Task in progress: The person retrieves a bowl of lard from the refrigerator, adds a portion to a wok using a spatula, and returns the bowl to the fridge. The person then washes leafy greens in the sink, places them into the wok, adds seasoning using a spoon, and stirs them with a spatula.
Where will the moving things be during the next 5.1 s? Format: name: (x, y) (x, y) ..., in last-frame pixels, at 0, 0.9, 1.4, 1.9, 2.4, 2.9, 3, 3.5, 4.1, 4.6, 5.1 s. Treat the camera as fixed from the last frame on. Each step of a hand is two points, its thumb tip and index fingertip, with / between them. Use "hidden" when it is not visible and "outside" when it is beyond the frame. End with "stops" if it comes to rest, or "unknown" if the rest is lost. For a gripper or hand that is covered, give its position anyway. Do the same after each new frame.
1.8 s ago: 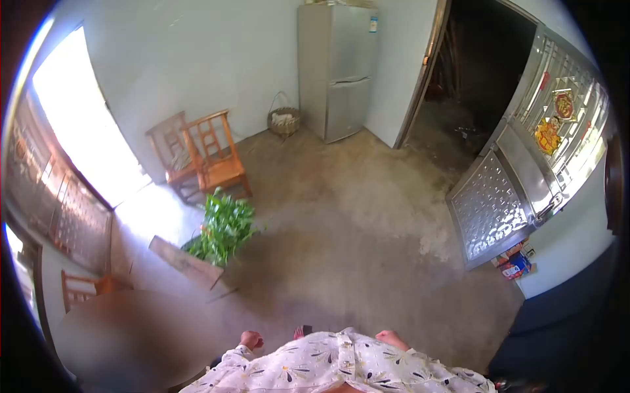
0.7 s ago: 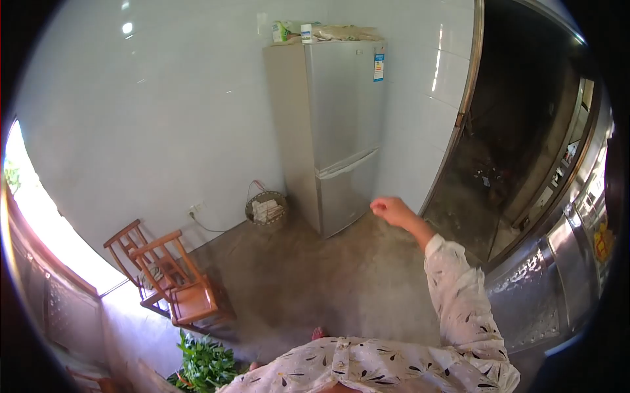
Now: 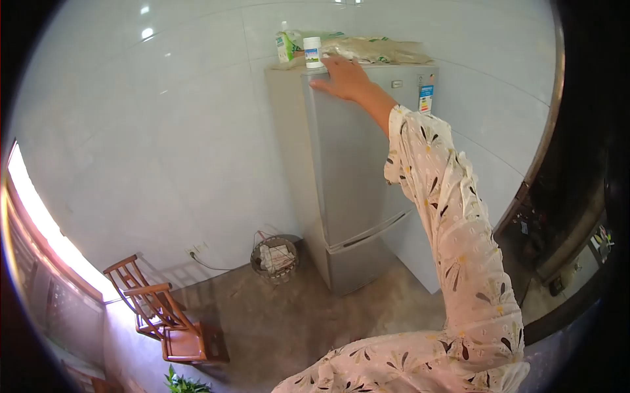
silver upper refrigerator door: (366, 152) (457, 157) (476, 165) (474, 165) (475, 164) (476, 164) (476, 162) (469, 162) (374, 157) (370, 149) (370, 149)
steel bowl of lard: hidden (316, 154) (316, 154) (316, 154) (316, 150) (324, 150) (328, 153) (347, 202) (309, 278) (396, 298) (450, 254)
left hand: (275, 366)/(275, 365) (301, 263)/(304, 264) (350, 184)/(351, 185) (346, 167)/(347, 168) (315, 137)/(318, 139) (330, 150)/(331, 152) (330, 154)/(331, 155) (339, 201)/(338, 200) (297, 276)/(295, 267) (407, 300)/(400, 289) (455, 244)/(453, 240)
right hand: (314, 82)/(328, 66) (481, 158)/(490, 150) (531, 179)/(535, 179) (531, 179)/(546, 178) unknown

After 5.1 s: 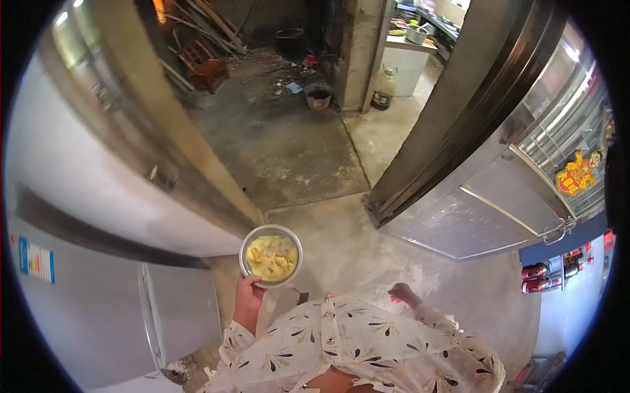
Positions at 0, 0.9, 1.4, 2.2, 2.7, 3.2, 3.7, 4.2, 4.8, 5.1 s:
steel bowl of lard: (271, 256) (359, 185) (411, 115) (462, 87) (466, 74) (459, 59) (440, 46) (415, 29) (401, 21) (399, 21)
left hand: (256, 280)/(251, 266) (396, 164)/(389, 158) (437, 78)/(435, 85) (475, 63)/(472, 67) (477, 56)/(474, 58) (469, 45)/(465, 46) (454, 32)/(450, 34) (428, 16)/(425, 18) (411, 7)/(408, 9) (407, 7)/(404, 10)
right hand: (387, 291)/(389, 295) (423, 301)/(420, 306) (429, 195)/(426, 201) (481, 153)/(480, 155) (492, 110)/(491, 111) (484, 95)/(484, 97) (465, 68)/(466, 69) (441, 49)/(442, 50) (390, 23)/(392, 24) (368, 9)/(367, 10)

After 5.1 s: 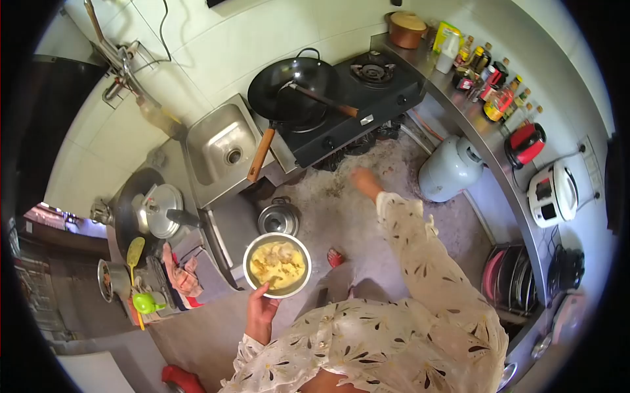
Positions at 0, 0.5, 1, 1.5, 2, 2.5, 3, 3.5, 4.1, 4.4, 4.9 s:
steel bowl of lard: (278, 265) (285, 249) (305, 229) (288, 180) (266, 170) (268, 161) (285, 155) (289, 154) (288, 143) (286, 137) (287, 136)
metal spatula with dark handle: (317, 96) (317, 96) (317, 96) (315, 101) (329, 110) (334, 139) (340, 149) (337, 156) (333, 152) (335, 147) (342, 147)
left hand: (268, 287)/(270, 276) (281, 267)/(280, 261) (304, 249)/(301, 243) (287, 199)/(284, 193) (276, 191)/(261, 185) (280, 184)/(259, 174) (294, 182)/(274, 168) (297, 181)/(277, 165) (289, 167)/(271, 152) (285, 162)/(269, 145) (284, 161)/(271, 145)
right hand: (352, 178)/(356, 177) (335, 140)/(343, 142) (357, 127)/(357, 138) (340, 117)/(343, 105) (395, 135)/(389, 131) (397, 153)/(370, 131) (394, 153)/(369, 136) (369, 154)/(352, 147) (369, 158)/(349, 145) (379, 147)/(354, 140) (390, 142)/(363, 142)

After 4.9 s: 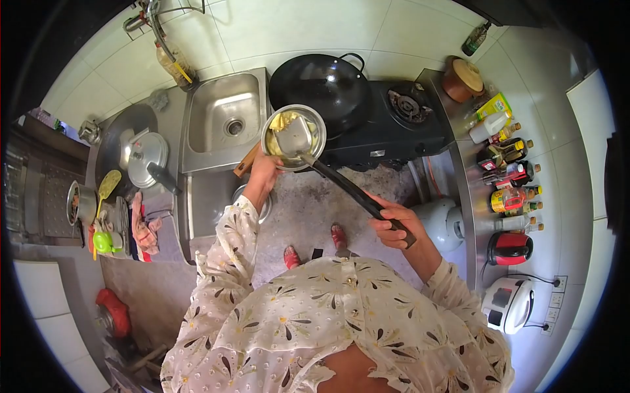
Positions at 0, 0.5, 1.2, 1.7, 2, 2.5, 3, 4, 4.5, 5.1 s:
steel bowl of lard: (293, 138) (298, 136) (302, 132) (298, 127) (299, 121) (305, 118) (304, 112) (306, 119) (305, 119) (303, 114)
metal spatula with dark handle: (341, 181) (342, 179) (347, 170) (336, 165) (339, 161) (337, 158) (354, 143) (340, 160) (349, 148) (355, 119)
scoop of yellow lard: hidden hidden hidden hidden hidden (293, 86) (294, 85) (296, 97) (308, 90) (314, 88)
left hand: (279, 162)/(274, 138) (281, 158)/(281, 137) (287, 149)/(286, 128) (287, 143)/(281, 121) (287, 139)/(283, 120) (294, 133)/(297, 120) (293, 124)/(296, 112) (296, 130)/(300, 119) (294, 130)/(297, 120) (292, 126)/(296, 117)
right hand: (387, 212)/(363, 194) (396, 215)/(372, 201) (390, 196)/(367, 180) (361, 217)/(357, 179) (369, 205)/(360, 176) (371, 200)/(359, 174) (377, 192)/(374, 162) (376, 183)/(366, 177) (388, 167)/(392, 178) (396, 131)/(399, 140)

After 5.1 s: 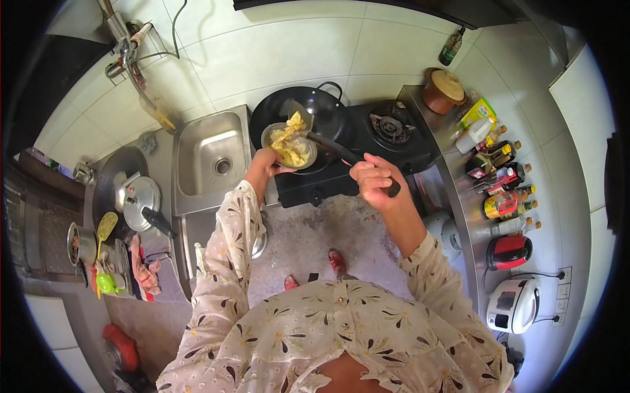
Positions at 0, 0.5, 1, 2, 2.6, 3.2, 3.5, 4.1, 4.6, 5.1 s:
steel bowl of lard: (289, 146) (269, 130) (257, 121) (240, 171) (272, 154) (280, 159) (275, 159) (276, 163) (284, 160) (271, 163)
metal spatula with dark handle: (335, 147) (337, 147) (332, 139) (351, 137) (327, 167) (323, 178) (334, 169) (330, 177) (319, 181) (320, 178)
scoop of yellow lard: (294, 123) (302, 123) (301, 142) stops
left hand: (280, 158)/(283, 149) (260, 133)/(258, 129) (248, 132)/(249, 124) (238, 198)/(232, 178) (269, 179)/(258, 161) (275, 183)/(265, 162) (270, 182)/(257, 158) (266, 182)/(255, 155) (279, 181)/(265, 157) (267, 185)/(251, 162)
right hand: (371, 155)/(374, 163) (360, 158)/(363, 165) (357, 187)/(351, 155) (366, 179)/(365, 150) (355, 234)/(353, 196) (354, 239)/(354, 202) (365, 235)/(363, 196) (378, 236)/(367, 196) (344, 247)/(342, 210) (352, 225)/(348, 198)

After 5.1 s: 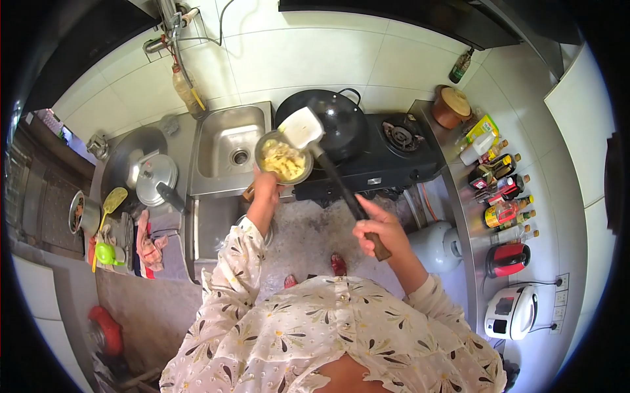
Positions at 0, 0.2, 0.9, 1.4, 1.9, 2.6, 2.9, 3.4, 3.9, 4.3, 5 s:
steel bowl of lard: (283, 157) (265, 165) (233, 224) (223, 238) (178, 317) (188, 387) (168, 389) (121, 358) (86, 325) (60, 274) (52, 201)
metal spatula with dark handle: (333, 174) (351, 145) (347, 144) (354, 146) (320, 207) hidden hidden hidden hidden hidden hidden
scoop of yellow lard: (315, 132) (315, 132) (325, 134) (334, 136) (308, 177) (308, 177) hidden hidden hidden hidden hidden
left hand: (278, 178)/(264, 155) (261, 187)/(249, 168) (231, 250)/(214, 229) (225, 265)/(207, 245) (191, 338)/(174, 325) outside/(194, 392) outside (125, 366)/(125, 363) (88, 331)/(88, 328) (61, 282)/(61, 277) (50, 207)/(52, 203)
right hand: (360, 223)/(358, 197) (363, 192)/(365, 168) (368, 171)/(361, 157) (374, 174)/(365, 158) (340, 235)/(333, 213) (207, 350)/(204, 343) (175, 365)/(174, 360) (121, 328)/(122, 325) (82, 304)/(83, 302) (63, 270)/(65, 267) (54, 195)/(56, 193)

